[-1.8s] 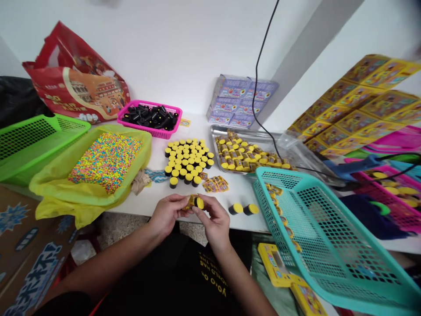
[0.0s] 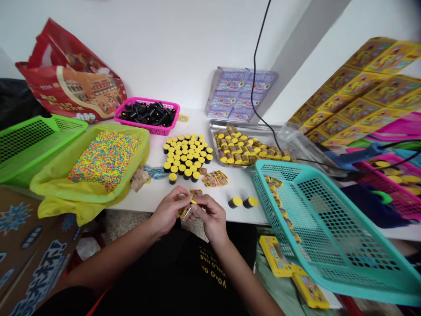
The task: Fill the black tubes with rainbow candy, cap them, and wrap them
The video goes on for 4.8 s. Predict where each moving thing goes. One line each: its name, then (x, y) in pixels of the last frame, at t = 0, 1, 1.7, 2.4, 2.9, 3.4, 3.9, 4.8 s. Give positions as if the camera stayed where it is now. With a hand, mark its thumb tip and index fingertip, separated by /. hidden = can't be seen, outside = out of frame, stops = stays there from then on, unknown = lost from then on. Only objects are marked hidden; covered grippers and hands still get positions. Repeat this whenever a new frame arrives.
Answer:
yellow printed wrapper sleeve: (187, 212) (189, 209) (185, 207) (193, 195) (191, 195) (191, 195) (190, 194) (191, 198)
right hand: (194, 205)/(193, 204) (185, 214)/(192, 198) (191, 206)/(191, 195) (193, 207)/(196, 194) (193, 205)/(192, 194) (193, 206)/(195, 194) (193, 205)/(194, 192) (195, 205)/(192, 200)

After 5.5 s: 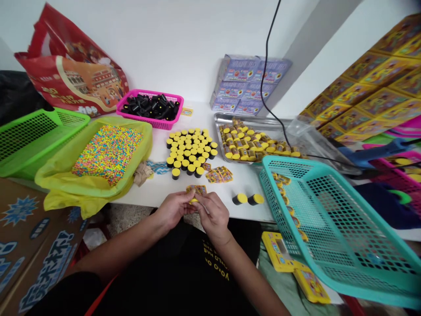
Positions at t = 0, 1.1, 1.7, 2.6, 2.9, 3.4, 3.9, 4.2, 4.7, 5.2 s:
left hand: (195, 191)/(197, 197) (196, 190)/(196, 194) (197, 192)/(194, 196) (201, 200)/(194, 201) (201, 195)/(197, 198) (198, 189)/(197, 196) (200, 192)/(201, 195) stops
right hand: (197, 202)/(193, 195) (198, 204)/(195, 196) (198, 204)/(194, 196) (192, 205)/(199, 197) (194, 204)/(203, 188) (197, 203)/(196, 193) (199, 204)/(201, 193) (197, 204)/(197, 195) (199, 202)/(199, 193) (200, 203)/(197, 197)

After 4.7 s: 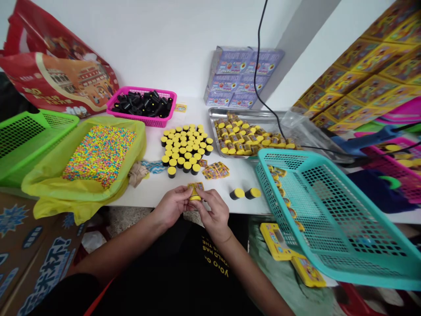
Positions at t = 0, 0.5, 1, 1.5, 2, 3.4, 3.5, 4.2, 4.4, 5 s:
black tube with yellow cap: (195, 196) (194, 198) (193, 196) (193, 198) (195, 197) (280, 177) stops
yellow printed wrapper sleeve: (195, 191) (192, 192) (193, 191) (193, 192) (193, 191) (281, 177) stops
left hand: (195, 188)/(196, 191) (195, 191)/(196, 194) (192, 187)/(193, 192) (195, 191)/(194, 194) (196, 189)/(191, 192) (151, 179)/(146, 177) (152, 176)/(145, 166) (179, 184)/(177, 189) (197, 188)/(192, 185) (195, 189)/(193, 185)
right hand: (196, 200)/(195, 191) (197, 201)/(193, 196) (194, 201)/(193, 191) (198, 200)/(194, 196) (206, 195)/(203, 189) (245, 235)/(241, 221) (214, 234)/(211, 228) (205, 194)/(205, 197) (208, 193)/(207, 196) (198, 187)/(200, 191)

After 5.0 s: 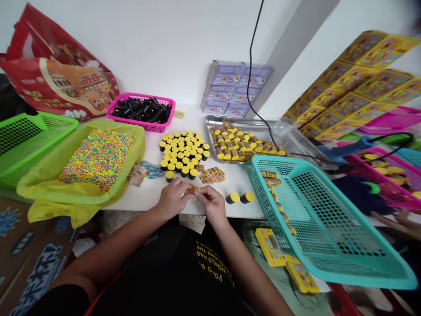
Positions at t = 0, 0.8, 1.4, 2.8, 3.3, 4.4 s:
yellow printed wrapper sleeve: (192, 190) (160, 191) (162, 194) (164, 207) (170, 208) (171, 207)
black tube with yellow cap: (170, 176) (171, 178) (170, 189) (175, 194) stops
left hand: (192, 193)/(191, 189) (161, 191)/(154, 199) (164, 197)/(156, 201) (171, 202)/(170, 203) (170, 200)/(174, 200) (173, 195)/(170, 198)
right hand: (195, 191)/(197, 196) (167, 180)/(171, 177) (167, 189)/(171, 183) (167, 193)/(175, 190) (168, 192)/(176, 190) (177, 192)/(174, 186)

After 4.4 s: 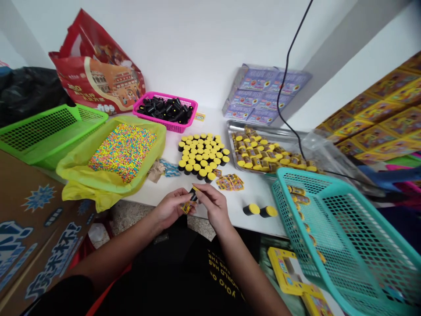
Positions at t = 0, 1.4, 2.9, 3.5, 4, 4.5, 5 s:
yellow printed wrapper sleeve: (188, 207) (190, 204) (193, 188) stops
left hand: (193, 195)/(189, 198) (198, 204)/(196, 202) (193, 181)/(194, 185) (196, 186)/(197, 189) (192, 181)/(196, 187) (193, 184)/(196, 186) (195, 187)/(195, 192)
right hand: (197, 192)/(194, 186) (199, 192)/(203, 190) (195, 197)/(193, 189) (198, 199)/(195, 192) (196, 197)/(194, 188) (197, 197)/(198, 186) (197, 200)/(192, 194)

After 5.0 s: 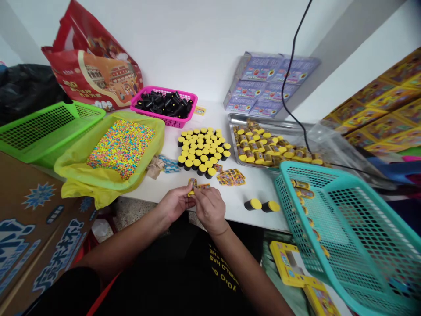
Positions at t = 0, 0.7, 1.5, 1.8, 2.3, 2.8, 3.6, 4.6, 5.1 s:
yellow printed wrapper sleeve: (192, 185) (192, 186) (192, 187) (193, 185) (189, 184) (194, 190) (196, 188) (197, 190) (199, 198)
black tube with yellow cap: (191, 190) (191, 192) (192, 192) (195, 190) (194, 188) (201, 188) (202, 186) (201, 188) (201, 191)
left hand: (194, 183)/(195, 188) (194, 184)/(193, 189) (194, 186)/(193, 190) (194, 185)/(192, 186) (193, 184)/(188, 177) (196, 188)/(190, 187) (197, 187)/(191, 193) (206, 194)/(199, 185) (202, 190)/(200, 183)
right hand: (197, 196)/(191, 190) (196, 197)/(190, 191) (197, 198)/(191, 193) (194, 196)/(200, 189) (195, 195)/(198, 184) (204, 192)/(206, 181) (204, 190)/(206, 181) (208, 188)/(208, 185) (199, 200)/(202, 184)

